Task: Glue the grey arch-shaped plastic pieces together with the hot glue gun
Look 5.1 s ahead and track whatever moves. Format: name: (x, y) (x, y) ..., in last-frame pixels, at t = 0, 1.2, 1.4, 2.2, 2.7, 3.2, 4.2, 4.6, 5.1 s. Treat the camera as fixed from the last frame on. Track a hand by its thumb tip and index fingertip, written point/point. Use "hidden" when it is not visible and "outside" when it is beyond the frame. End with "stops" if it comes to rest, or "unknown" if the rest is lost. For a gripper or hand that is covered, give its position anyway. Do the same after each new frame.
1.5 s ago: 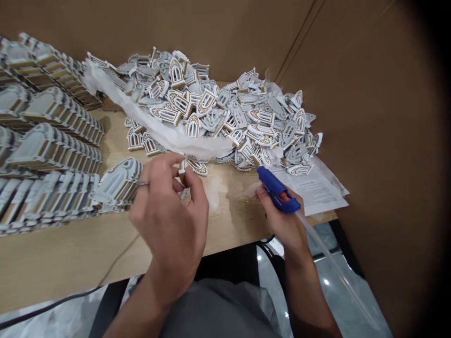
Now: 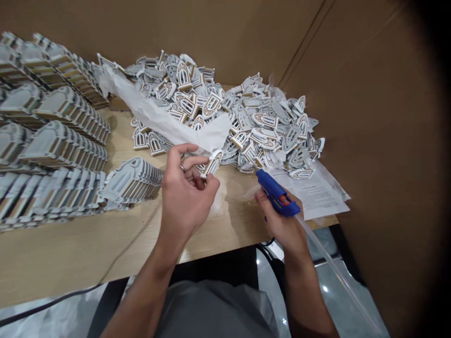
blue hot glue gun: (277, 193) (274, 165) (260, 157) (253, 144) (283, 167) (299, 173) (297, 177) (293, 178) (290, 177)
large crumpled white paper sheet: (163, 119) (163, 119) (163, 119) (156, 120) (151, 141) stops
grey arch-shaped plastic piece: (212, 164) (215, 170) (211, 172) (213, 176) (233, 186) (256, 197) (260, 205) stops
small translucent white scrap: (250, 193) (245, 171) (231, 167) (223, 150) (249, 171) (261, 169) (258, 175) (256, 176) (253, 175)
left hand: (214, 179)/(201, 152) (217, 172)/(217, 161) (215, 172)/(212, 159) (211, 178)/(210, 171) (229, 189)/(231, 183) (247, 199)/(253, 202) (247, 207)/(256, 210) (246, 210)/(256, 215) (246, 210)/(256, 215)
right hand: (258, 190)/(257, 196) (249, 166)/(246, 168) (233, 161)/(231, 164) (228, 146)/(231, 150) (254, 166)/(247, 171) (267, 166)/(264, 171) (264, 171)/(262, 180) (260, 177)/(259, 181) (259, 177)/(258, 184)

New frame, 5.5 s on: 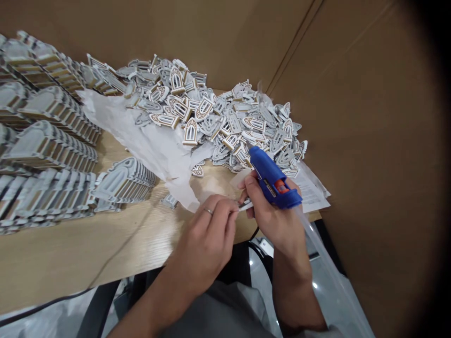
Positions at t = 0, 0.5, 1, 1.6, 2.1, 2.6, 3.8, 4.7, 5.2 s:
blue hot glue gun: (272, 178) (289, 184) (323, 187) (311, 181) (285, 184) (273, 184) (245, 188) (250, 203) (248, 199)
large crumpled white paper sheet: (146, 144) (146, 144) (154, 104) (159, 105) stops
grey arch-shaped plastic piece: (245, 206) (250, 209) (274, 204) (261, 196) (233, 181) (222, 181) (223, 184) (214, 175) (216, 175)
small translucent white scrap: (240, 177) (254, 181) (285, 179) (271, 176) (253, 179) (244, 181) hidden hidden hidden
left hand: (230, 214)/(239, 217) (209, 190)/(197, 179) (236, 114)/(230, 106) (257, 201)/(266, 182) (237, 189)/(239, 187) (226, 173)/(231, 180) (237, 195)/(238, 183) (223, 181)/(224, 165) (225, 182)/(225, 161)
right hand: (243, 177)/(244, 183) (258, 178)/(259, 185) (291, 175)/(285, 186) (278, 172)/(272, 180) (257, 175)/(258, 174) (247, 178)/(248, 180) (234, 189)/(232, 186) (228, 212)/(233, 203) (224, 207)/(231, 203)

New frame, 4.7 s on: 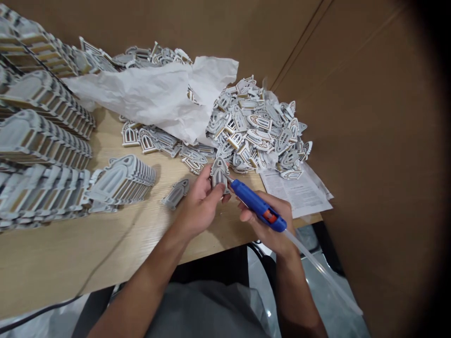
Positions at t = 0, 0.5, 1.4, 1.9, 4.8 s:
blue hot glue gun: (257, 206) (256, 202) (258, 196) (257, 193) (251, 199)
grey arch-shaped plastic piece: (220, 176) (222, 175) (220, 175) (219, 170) (207, 183)
left hand: (229, 182)/(230, 165) (232, 183)/(231, 161) (226, 182)/(227, 158) (229, 180)/(234, 168) (212, 175)/(209, 185)
right hand: (235, 215)/(239, 205) (231, 209)/(237, 204) (233, 201)/(241, 214) (232, 196)/(240, 214) (236, 206)/(240, 217)

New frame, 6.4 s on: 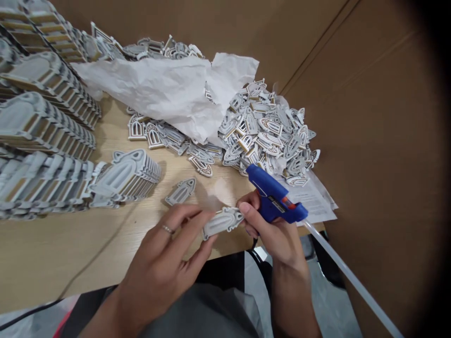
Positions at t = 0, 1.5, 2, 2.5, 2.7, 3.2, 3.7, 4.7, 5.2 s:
blue hot glue gun: (274, 195) hidden (273, 200) (276, 199) (267, 196) (237, 184) stops
grey arch-shaped plastic piece: (223, 222) (182, 191) (181, 191) (199, 198) stops
small stack of grey arch pieces: (180, 192) (182, 195) (181, 196) (197, 203) (199, 204) (200, 202) stops
left hand: (205, 229)/(217, 214) (182, 202)/(178, 191) (180, 204)/(177, 192) (188, 206)/(192, 195) (191, 207)/(195, 196) (188, 208)/(192, 196) (188, 209)/(191, 193) (191, 209)/(190, 193) (192, 208)/(191, 192)

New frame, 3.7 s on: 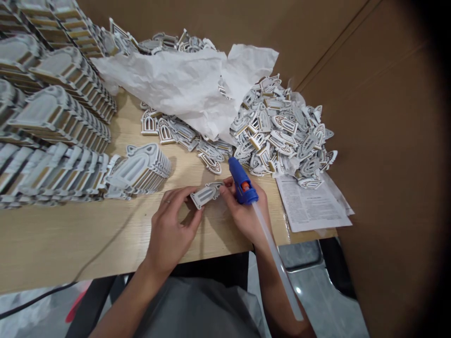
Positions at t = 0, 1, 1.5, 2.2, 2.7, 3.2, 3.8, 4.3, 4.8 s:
blue hot glue gun: (242, 181) (242, 181) (244, 181) (259, 185) (296, 221) (302, 225) (298, 213) stops
left hand: (197, 204)/(200, 189) (199, 204)/(199, 189) (200, 204)/(200, 188) (201, 201)/(195, 187) (204, 197)/(200, 186) (205, 185)/(204, 186) (202, 185)/(204, 189) (200, 183)/(205, 188) (200, 179)/(202, 182)
right hand: (220, 187)/(228, 189) (225, 188)/(226, 189) (225, 187)/(231, 192) (235, 187)/(242, 194) (244, 218)/(263, 234) (248, 227)/(267, 242) (251, 214)/(266, 226) stops

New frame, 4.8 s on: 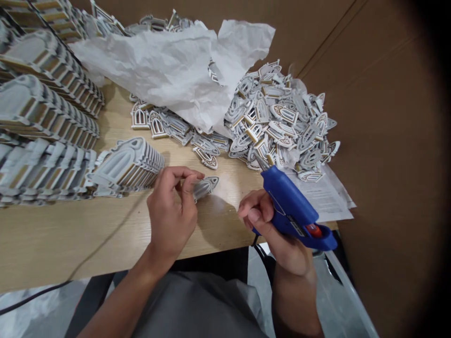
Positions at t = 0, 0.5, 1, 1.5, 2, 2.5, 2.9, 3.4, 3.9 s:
blue hot glue gun: (295, 209) (296, 210) (293, 211) (290, 210) (300, 201) (276, 202) (271, 204) (264, 204) (261, 204)
left hand: (192, 175)/(195, 178) (173, 182)/(175, 191) (185, 209)/(180, 198) (182, 211)/(182, 232) (204, 219)/(201, 245) (251, 216)/(256, 207) (250, 211)/(255, 217) (244, 218)/(249, 207) (240, 216)/(251, 208)
right hand: (247, 210)/(262, 223) (249, 213)/(263, 222) (247, 211)/(260, 223) (247, 211)/(259, 222) (262, 210)/(266, 210) (290, 210)/(244, 203) (287, 216)/(229, 197) (278, 216)/(221, 209) (270, 219)/(223, 207)

